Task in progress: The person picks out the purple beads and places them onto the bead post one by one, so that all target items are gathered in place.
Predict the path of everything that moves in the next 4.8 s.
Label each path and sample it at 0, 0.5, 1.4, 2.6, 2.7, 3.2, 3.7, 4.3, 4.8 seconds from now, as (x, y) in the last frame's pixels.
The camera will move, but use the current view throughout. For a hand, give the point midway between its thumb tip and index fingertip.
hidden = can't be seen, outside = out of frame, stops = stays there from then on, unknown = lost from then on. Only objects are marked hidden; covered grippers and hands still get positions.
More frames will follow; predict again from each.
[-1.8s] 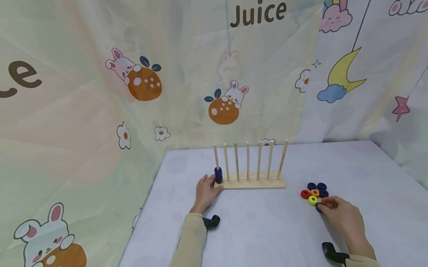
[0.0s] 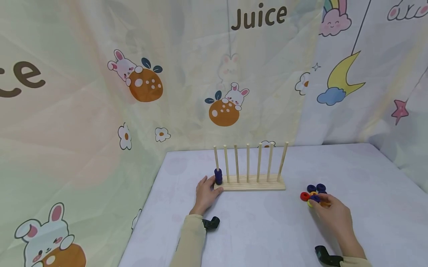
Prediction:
purple bead: (315, 199) (302, 198) (289, 199) (271, 191) (269, 190) (266, 185) (261, 182) (255, 174) (247, 168)
right hand: (318, 200) (304, 199) (290, 200) (271, 192) (269, 191) (266, 187) (262, 183) (255, 176) (246, 169)

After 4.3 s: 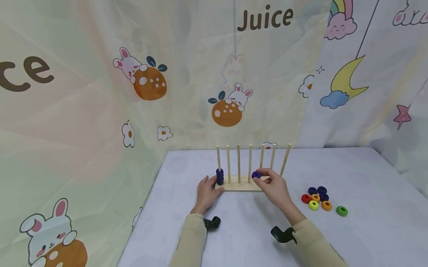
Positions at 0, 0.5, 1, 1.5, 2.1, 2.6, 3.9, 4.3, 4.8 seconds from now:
purple bead: (256, 175) (248, 168) (239, 160) (232, 156) (224, 147) (218, 144) (218, 151) (219, 168) (219, 168)
right hand: (257, 177) (249, 169) (240, 161) (233, 156) (224, 148) (219, 143) (219, 149) (221, 145) (235, 157)

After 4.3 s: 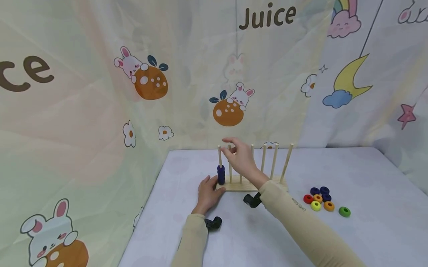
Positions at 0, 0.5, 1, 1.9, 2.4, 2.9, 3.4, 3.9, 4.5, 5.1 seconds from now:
right hand: (223, 145) (237, 157) (249, 174) (268, 184) (283, 185) (297, 186) (305, 185) (323, 187) (334, 193) (333, 197)

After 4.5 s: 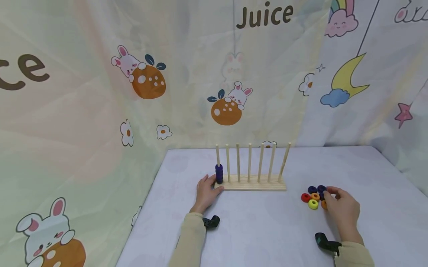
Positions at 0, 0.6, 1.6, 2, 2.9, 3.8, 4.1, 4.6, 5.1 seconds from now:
purple bead: (322, 196) (324, 196) (325, 196) (327, 191) (315, 186) (294, 187) (288, 189) (273, 195) (268, 196)
right hand: (332, 192) (330, 196) (330, 197) (332, 193) (319, 187) (296, 188) (290, 190) (274, 197) (269, 197)

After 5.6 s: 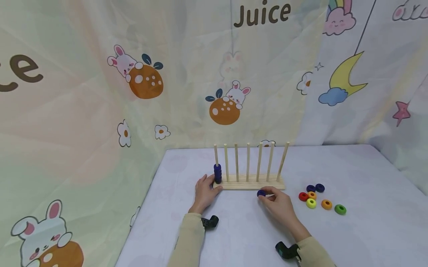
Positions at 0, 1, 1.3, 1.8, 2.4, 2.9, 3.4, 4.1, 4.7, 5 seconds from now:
purple bead: (261, 194) (244, 181) (240, 177) (237, 171) (231, 166) (230, 155) (225, 148) (216, 143) stops
right hand: (263, 195) (244, 184) (240, 178) (236, 172) (231, 167) (230, 156) (225, 149) (217, 144) stops

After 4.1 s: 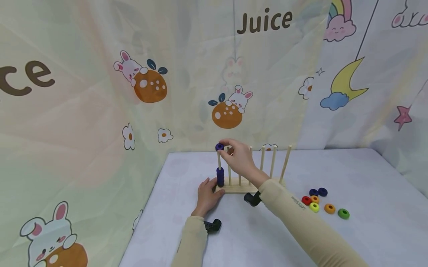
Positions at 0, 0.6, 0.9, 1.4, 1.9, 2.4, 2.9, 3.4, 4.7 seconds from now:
purple bead: (219, 147) (218, 148) (219, 149) (219, 150) (220, 166) stops
right hand: (220, 147) (219, 147) (219, 150) (219, 150) (219, 150) (224, 150) (238, 157) (250, 169) (283, 177)

